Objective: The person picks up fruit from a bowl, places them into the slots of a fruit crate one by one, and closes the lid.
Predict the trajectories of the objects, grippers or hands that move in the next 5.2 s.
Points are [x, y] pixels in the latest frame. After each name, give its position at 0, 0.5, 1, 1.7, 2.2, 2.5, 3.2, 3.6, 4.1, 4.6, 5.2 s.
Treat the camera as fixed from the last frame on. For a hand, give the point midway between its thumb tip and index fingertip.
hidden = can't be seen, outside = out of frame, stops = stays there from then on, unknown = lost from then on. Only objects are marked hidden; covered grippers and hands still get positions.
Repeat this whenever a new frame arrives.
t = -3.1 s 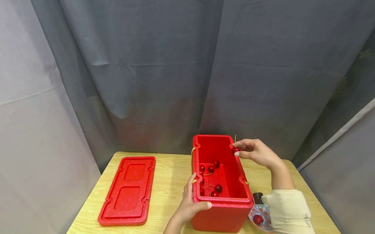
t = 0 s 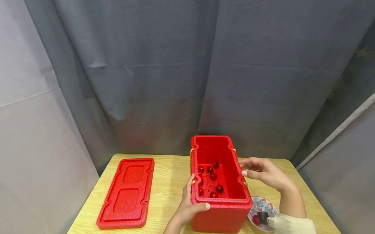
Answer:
red cherry: [257, 220] [257, 220] [257, 220] [257, 220] [257, 220] [253, 213] [255, 208] [259, 203] [261, 185] [258, 169] [251, 153]
right hand: [245, 167] [255, 185] [264, 197] [266, 207] [260, 212] [254, 211] [255, 206] [261, 199] [263, 182] [260, 167] [252, 152]

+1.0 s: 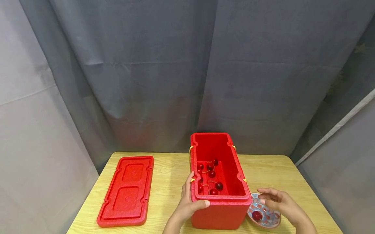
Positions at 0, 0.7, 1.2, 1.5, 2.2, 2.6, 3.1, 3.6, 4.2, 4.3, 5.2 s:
red cherry: [257, 216] [257, 216] [257, 216] [252, 210] [254, 204] [259, 199] [260, 181] [257, 166] [250, 150] [246, 149] [223, 142]
right hand: [264, 194] [266, 203] [259, 208] [254, 208] [255, 202] [261, 196] [262, 178] [259, 164] [252, 149] [249, 148] [226, 142]

